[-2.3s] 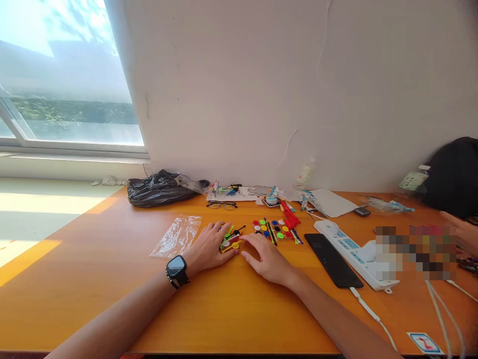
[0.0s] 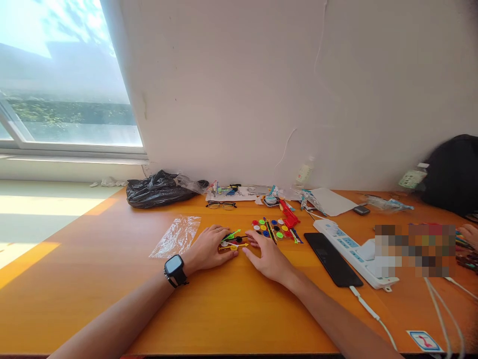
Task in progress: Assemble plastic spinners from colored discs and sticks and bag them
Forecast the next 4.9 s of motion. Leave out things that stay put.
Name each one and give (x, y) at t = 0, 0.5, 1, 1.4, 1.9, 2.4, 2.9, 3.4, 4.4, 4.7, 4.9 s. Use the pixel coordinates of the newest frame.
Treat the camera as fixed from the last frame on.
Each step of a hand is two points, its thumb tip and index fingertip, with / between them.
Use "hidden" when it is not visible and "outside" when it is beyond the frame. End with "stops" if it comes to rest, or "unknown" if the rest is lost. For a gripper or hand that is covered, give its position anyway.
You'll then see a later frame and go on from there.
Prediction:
clear plastic bag: (176, 236) (176, 236) (176, 236) (182, 242) (195, 234) (227, 207) (230, 200) (230, 201) (229, 189) (228, 190) (224, 192)
white plastic spinner: (224, 243) (226, 241) (212, 230) stops
left hand: (237, 253)/(236, 239) (237, 250)/(239, 233) (212, 218)/(215, 215) (194, 220)/(194, 218) (191, 207)/(186, 212) (228, 195)/(224, 198) (225, 190)/(235, 178) (225, 192)/(230, 185) (226, 203)/(242, 188) (223, 203)/(236, 187) (224, 202)/(236, 189)
right hand: (245, 249)/(241, 236) (242, 255)/(235, 237) (245, 254)/(238, 242) (245, 253)/(239, 244) (245, 253)/(239, 244) (237, 201)/(232, 200) (224, 199)/(220, 194) (235, 205)/(230, 209) (231, 213)/(217, 201) (233, 207)/(216, 200) (232, 199)/(218, 197)

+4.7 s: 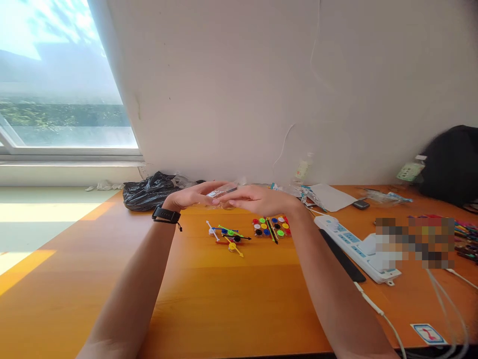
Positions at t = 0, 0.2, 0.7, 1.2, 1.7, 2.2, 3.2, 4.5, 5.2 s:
clear plastic bag: (224, 192) (220, 194) (224, 188) (229, 189) (226, 189) (224, 188) (204, 185) (207, 186) (216, 191)
blue plastic spinner: (224, 231) (224, 231) (224, 231) (224, 231) (224, 231) (224, 231) (224, 231) (224, 228) (242, 159)
left hand: (221, 203)/(235, 187) (222, 203)/(234, 189) (235, 191)/(231, 161) (224, 192)/(239, 159) (223, 195)/(231, 160) (232, 198)/(231, 158) (210, 183)/(207, 173) (214, 189)/(215, 176) (222, 199)/(231, 180)
right hand: (232, 208)/(215, 201) (231, 199)/(217, 197) (243, 168)/(235, 176) (250, 166)/(239, 172) (240, 178)/(238, 185) (244, 172)/(238, 182) (219, 231)/(219, 226) (229, 230)/(231, 226) (252, 162)/(252, 163)

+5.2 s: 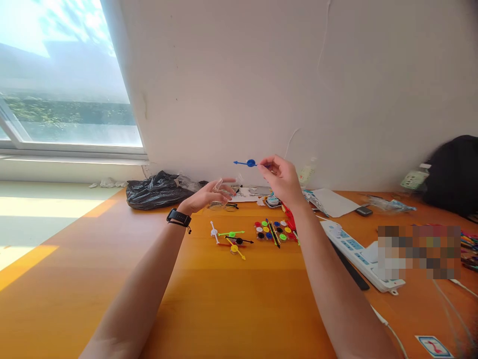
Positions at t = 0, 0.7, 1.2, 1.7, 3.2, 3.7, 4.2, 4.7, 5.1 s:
blue plastic spinner: (251, 163) (230, 193) (218, 201) (215, 205) (214, 206) (213, 205) stops
green plastic spinner: (232, 234) (232, 234) (232, 234) hidden (238, 178) (221, 202) (217, 205) stops
black plastic spinner: (239, 241) (239, 241) (239, 241) (239, 241) (239, 241) (239, 241) (239, 241) (244, 242) (246, 218)
right hand: (259, 166)/(259, 167) (248, 178)/(245, 180) (242, 205)/(242, 207) (225, 242)/(229, 240) (249, 166)/(248, 169) (248, 170)/(244, 175) (243, 209)/(243, 210) (240, 232)/(241, 229) (247, 207)/(248, 206)

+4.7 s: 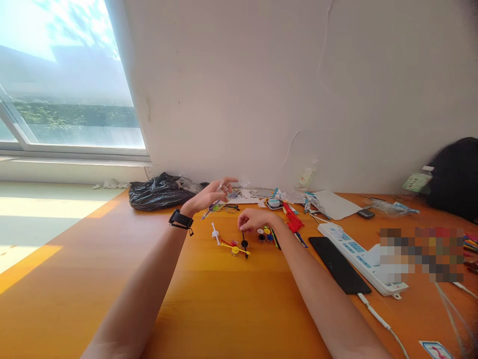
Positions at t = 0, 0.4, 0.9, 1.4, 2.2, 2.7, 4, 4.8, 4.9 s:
black plastic spinner: (244, 243) (246, 219) (255, 163) (237, 188) (220, 203) stops
yellow plastic spinner: (235, 250) (235, 250) (235, 250) (235, 250) (235, 250) (235, 251) (247, 180) (239, 189) (239, 192)
left hand: (227, 200)/(241, 183) (225, 198)/(239, 182) (226, 199)/(240, 181) (229, 202)/(248, 184) (224, 196)/(240, 178) (226, 199)/(242, 180) (228, 203)/(244, 181) (232, 207)/(250, 187) (232, 207)/(251, 187)
right hand: (241, 233)/(241, 231) (248, 208)/(248, 208) (275, 159)/(272, 159) (250, 176)/(246, 178) (265, 176)/(262, 182) (230, 245)/(230, 243) (255, 171)/(253, 171) (246, 182)/(243, 182) (248, 183)/(247, 184)

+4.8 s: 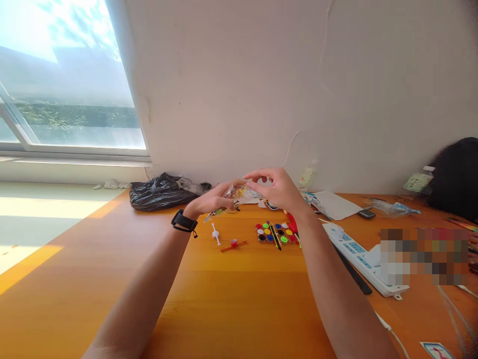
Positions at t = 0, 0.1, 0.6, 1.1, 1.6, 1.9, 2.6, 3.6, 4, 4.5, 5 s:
yellow plastic spinner: (240, 190) (241, 193) (229, 202) (230, 201) (229, 201) (229, 201) (229, 203) stops
red plastic spinner: (235, 244) (235, 244) (235, 244) (235, 244) (235, 244) (246, 209) (266, 175) (243, 192) (240, 196) (235, 203) (232, 200)
right hand: (247, 183)/(244, 183) (249, 184)/(248, 185) (251, 177)/(254, 190) (248, 202)/(251, 207) (234, 245)/(234, 243) (243, 208)/(244, 208) (266, 169)/(265, 169) (251, 180)/(250, 182) (250, 182)/(246, 182) (265, 163)/(259, 171) (217, 245)/(225, 243)

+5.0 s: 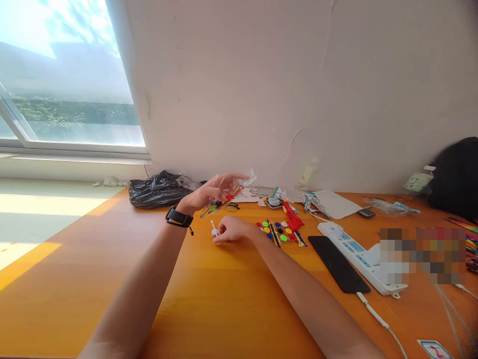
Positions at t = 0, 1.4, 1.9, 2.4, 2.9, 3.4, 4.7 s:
clear plastic bag: (230, 193) (231, 199) (233, 200) (231, 204) (235, 191) (242, 186) (233, 213)
blue plastic spinner: (208, 209) (211, 212) (212, 213) (214, 215) (232, 209) (247, 203) (237, 228)
green plastic spinner: (213, 207) (216, 211) (218, 212) (221, 215) (238, 206) (253, 198) (238, 222)
black plastic spinner: (218, 203) (222, 207) (224, 209) (226, 212) (234, 205) (240, 198) hidden
yellow plastic spinner: (224, 201) hidden hidden hidden hidden (242, 190) (230, 217)
red plastic spinner: (229, 196) (233, 202) (236, 204) (237, 207) (240, 193) (243, 182) (229, 208)
white plastic spinner: (215, 232) (241, 189) (238, 198) hidden hidden hidden (225, 220)
left hand: (223, 201)/(248, 181) (232, 207)/(255, 189) (234, 208)/(256, 189) (237, 210)/(250, 201) (242, 185)/(235, 165) (239, 176)/(239, 179) (229, 198)/(226, 202)
right hand: (216, 243)/(224, 241) (251, 182)/(245, 185) (250, 190)/(245, 191) (250, 192)/(241, 197) (235, 185)/(239, 187) (250, 173)/(250, 174) (236, 200)/(240, 200)

